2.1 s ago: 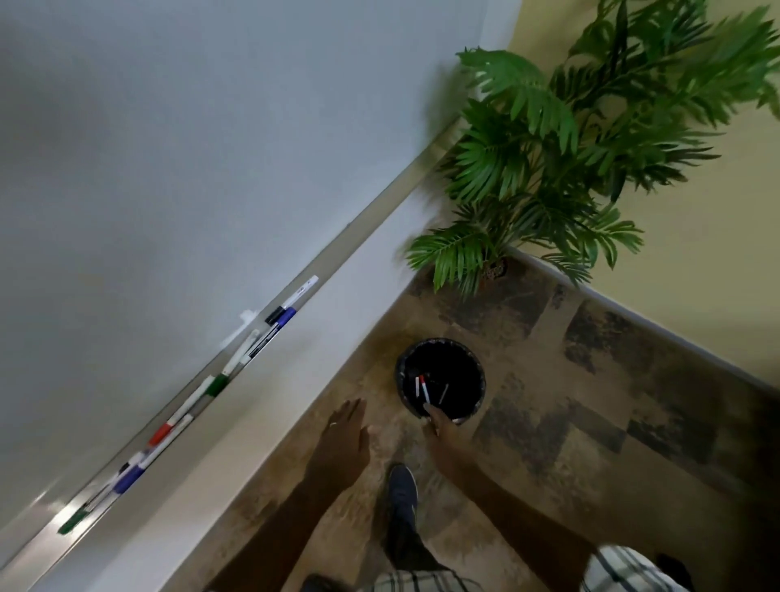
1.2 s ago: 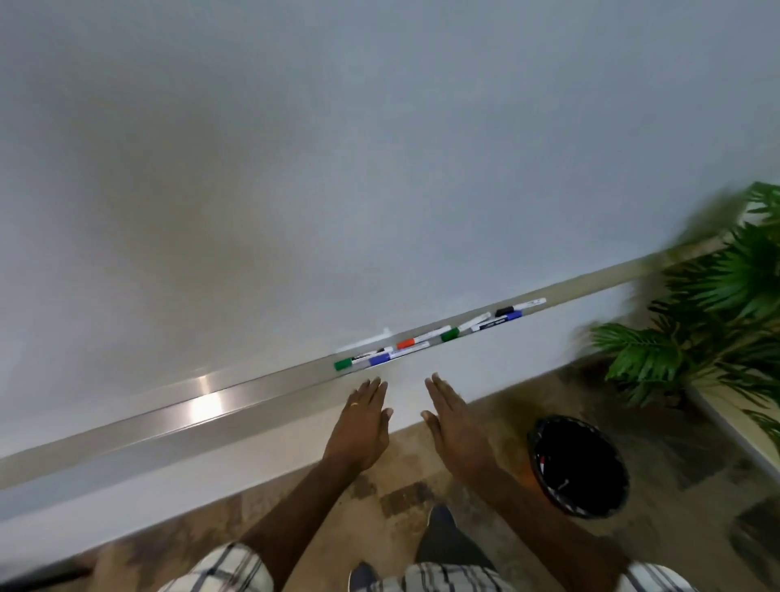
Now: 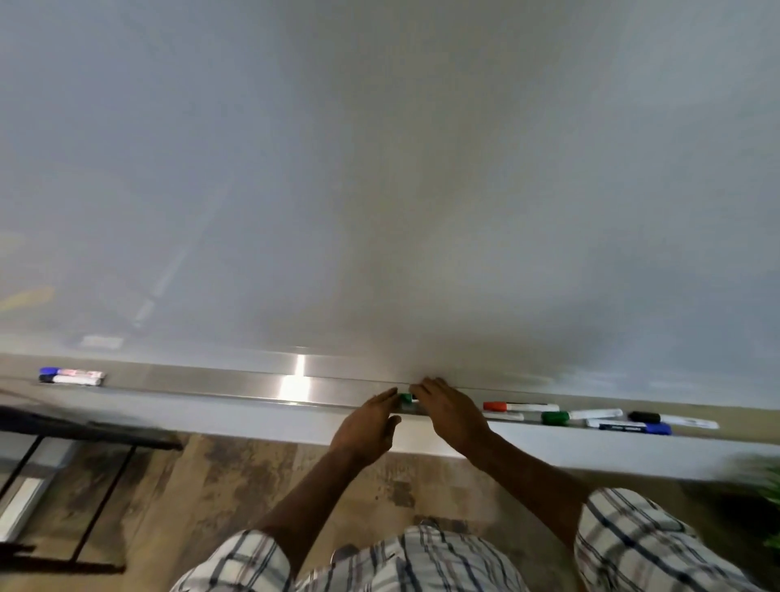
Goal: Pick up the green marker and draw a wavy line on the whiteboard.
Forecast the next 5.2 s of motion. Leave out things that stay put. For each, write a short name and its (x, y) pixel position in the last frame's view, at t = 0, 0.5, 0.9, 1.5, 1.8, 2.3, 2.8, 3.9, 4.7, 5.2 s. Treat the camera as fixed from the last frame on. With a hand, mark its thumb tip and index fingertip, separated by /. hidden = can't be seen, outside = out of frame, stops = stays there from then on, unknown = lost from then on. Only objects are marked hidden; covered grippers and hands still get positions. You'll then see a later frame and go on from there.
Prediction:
white marker with green tip: (417, 400) (403, 394) (379, 381) (364, 380) (349, 369) (377, 352) (294, 158) outside outside outside
green marker cap: (405, 399) (390, 392) (368, 375) (355, 371) (341, 360) (274, 281) (169, 59) outside stops
left hand: (398, 414)/(403, 390) (372, 398)/(384, 386) (338, 384)/(357, 374) (314, 380)/(323, 375) (297, 366)/(304, 369) (225, 287)/(250, 280) (94, 43)/(118, 1) outside outside outside
right hand: (438, 414)/(415, 390) (405, 412)/(399, 395) (358, 389)/(372, 382) (344, 395)/(349, 374) (323, 384)/(335, 357) (332, 361)/(356, 351) (236, 155)/(239, 141) outside outside outside

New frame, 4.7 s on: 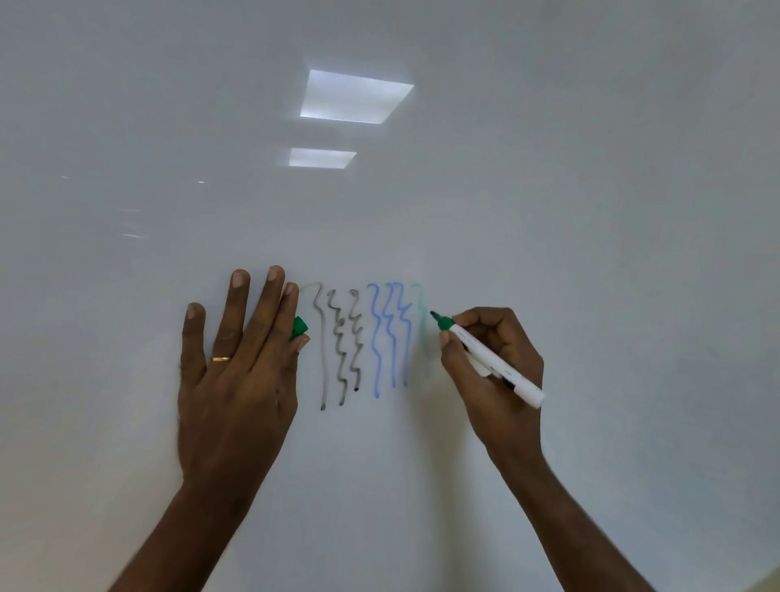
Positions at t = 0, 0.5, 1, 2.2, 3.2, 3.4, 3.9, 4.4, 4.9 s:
white marker with green tip: (490, 360) (492, 340) (497, 361) (476, 372) (473, 453) (493, 457) (477, 472) (465, 545) outside
green marker cap: (299, 327) (299, 327) (299, 328) (299, 328) (303, 332) (299, 339) (328, 450) (363, 572) outside
left hand: (284, 336)/(272, 286) (286, 336)/(272, 287) (286, 337)/(273, 287) (286, 338)/(272, 290) (289, 341)/(283, 301) (288, 346)/(285, 310) (334, 464)/(329, 440) (358, 574)/(367, 550) outside
right hand: (448, 340)/(462, 329) (452, 324)/(457, 320) (453, 347)/(460, 345) (433, 359)/(436, 352) (431, 435)/(438, 431) (440, 433)/(464, 434) (444, 473)/(433, 455) outside/(417, 551) outside

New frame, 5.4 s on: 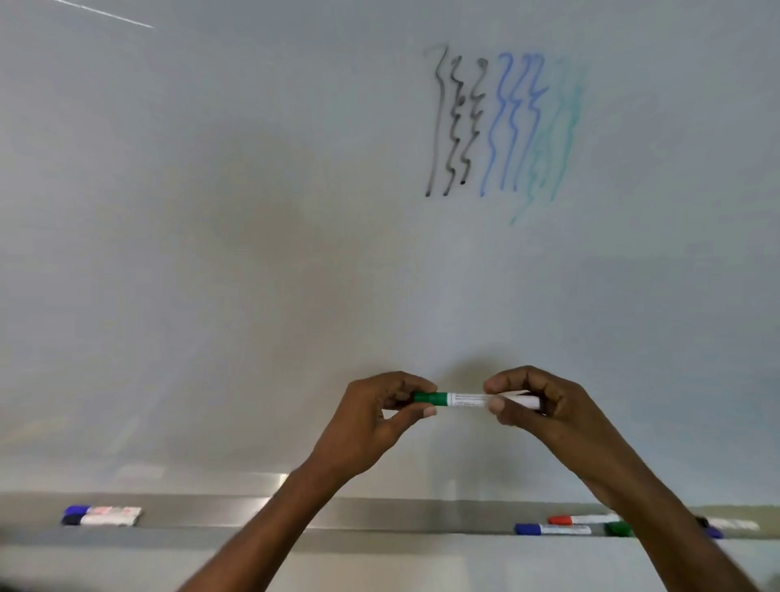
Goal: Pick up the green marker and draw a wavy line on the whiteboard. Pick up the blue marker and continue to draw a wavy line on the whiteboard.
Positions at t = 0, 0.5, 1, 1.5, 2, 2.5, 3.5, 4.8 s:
white marker with green tip: (485, 400) (417, 512) (284, 543) (153, 511) (121, 498) stops
green marker cap: (430, 398) (378, 519) (247, 551) (116, 512) (91, 498) stops
left hand: (432, 406)/(434, 389) (374, 532)/(371, 516) (239, 556)/(239, 544) (92, 515)/(95, 506) (74, 508)/(85, 495) (76, 509)/(85, 497) (162, 552)/(169, 518) (542, 578)/(556, 524)
right hand: (493, 404)/(487, 390) (438, 517)/(428, 509) (316, 535)/(310, 538) (170, 511)/(177, 509) (106, 496)/(121, 502) (111, 507)/(139, 495) (197, 556)/(223, 513) (601, 587)/(608, 557)

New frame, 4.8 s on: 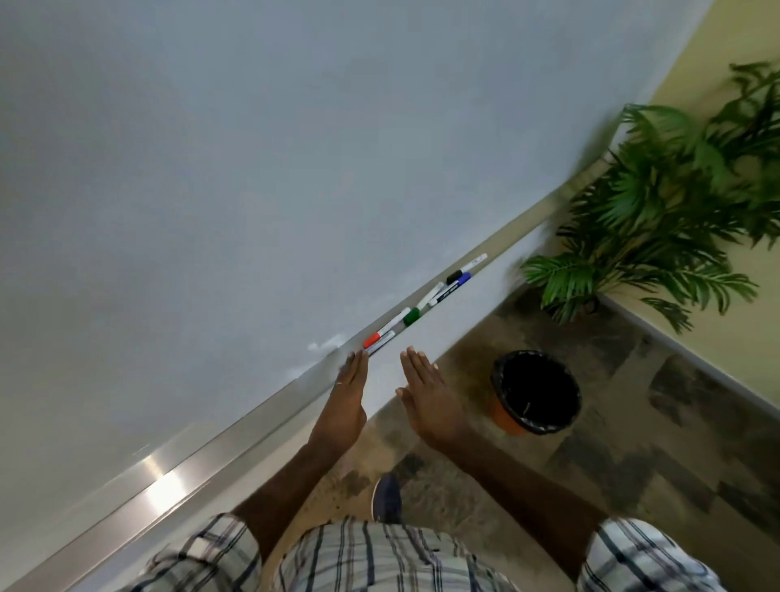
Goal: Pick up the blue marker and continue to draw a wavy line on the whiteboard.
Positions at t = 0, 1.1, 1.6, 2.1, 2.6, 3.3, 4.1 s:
white marker with blue tip: (380, 344) (365, 363) (366, 366) (338, 359) (263, 370) (72, 191) outside
blue marker cap: hidden (360, 365) (364, 369) (318, 378) (111, 419) hidden hidden
left hand: (370, 397)/(362, 352) (364, 371)/(362, 356) (370, 383)/(362, 363) (309, 389)/(310, 365) (109, 426)/(137, 406) unknown
right hand: (399, 384)/(404, 350) (382, 368)/(362, 347) (374, 363)/(368, 359) (335, 368)/(334, 357) (210, 399)/(221, 400) outside outside

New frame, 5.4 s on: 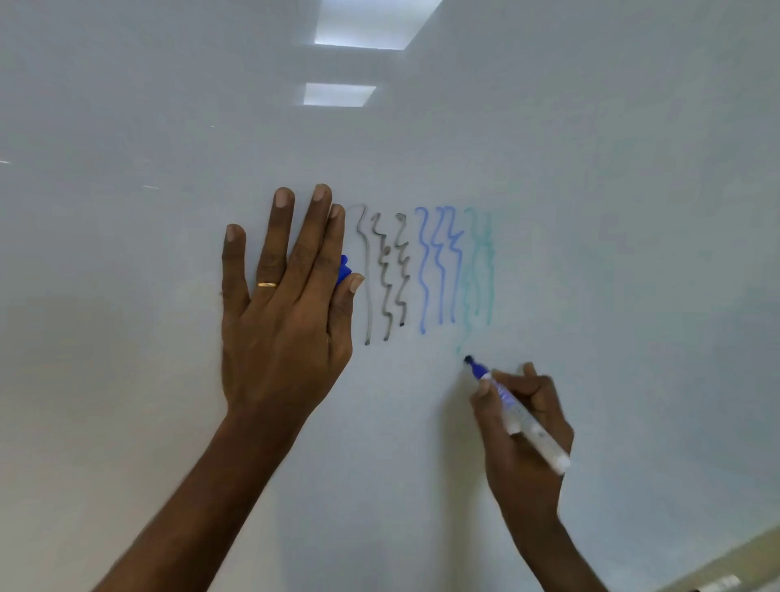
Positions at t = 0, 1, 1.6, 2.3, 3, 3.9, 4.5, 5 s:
white marker with blue tip: (519, 416) (528, 388) (422, 424) (460, 507) (537, 475) (527, 538) (520, 591) outside
blue marker cap: (344, 269) (343, 271) (341, 271) (346, 271) (403, 460) (449, 550) outside outside
left hand: (339, 271)/(318, 208) (336, 272)/(316, 207) (336, 274)/(313, 209) (342, 275)/(328, 226) (405, 464)/(403, 416) (441, 553)/(459, 534) outside/(477, 585) outside
right hand: (484, 388)/(490, 389) (489, 361)/(497, 363) (385, 403)/(392, 395) (431, 496)/(434, 490) (532, 515)/(522, 480) (526, 585)/(498, 553) outside outside

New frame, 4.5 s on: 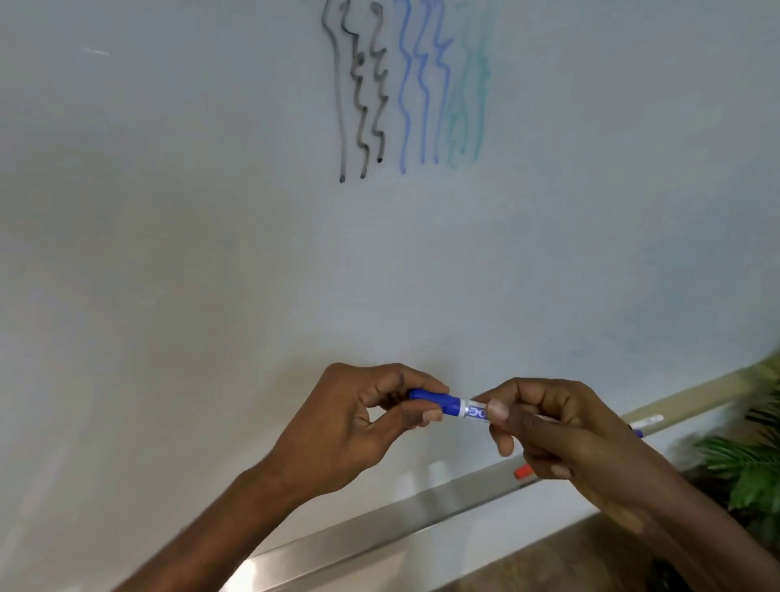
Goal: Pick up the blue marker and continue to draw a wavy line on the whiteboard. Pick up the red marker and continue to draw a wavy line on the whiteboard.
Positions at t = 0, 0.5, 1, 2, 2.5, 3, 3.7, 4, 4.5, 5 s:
white marker with blue tip: (481, 411) (466, 432) (499, 469) (605, 581) outside outside outside outside hidden hidden
blue marker cap: (435, 402) (436, 431) (435, 459) (568, 557) outside outside hidden hidden hidden hidden
left hand: (429, 404)/(442, 391) (427, 428)/(442, 422) (432, 459)/(444, 454) (582, 563)/(572, 549) outside outside outside/(763, 535) (713, 529)/(692, 508) (612, 492)/(597, 461) (540, 495)/(532, 462)
right hand: (485, 407)/(475, 412) (501, 443)/(474, 429) (479, 478)/(472, 468) outside/(673, 591) outside outside outside (756, 576)/(751, 554) (658, 498)/(639, 474) (559, 485)/(538, 466)

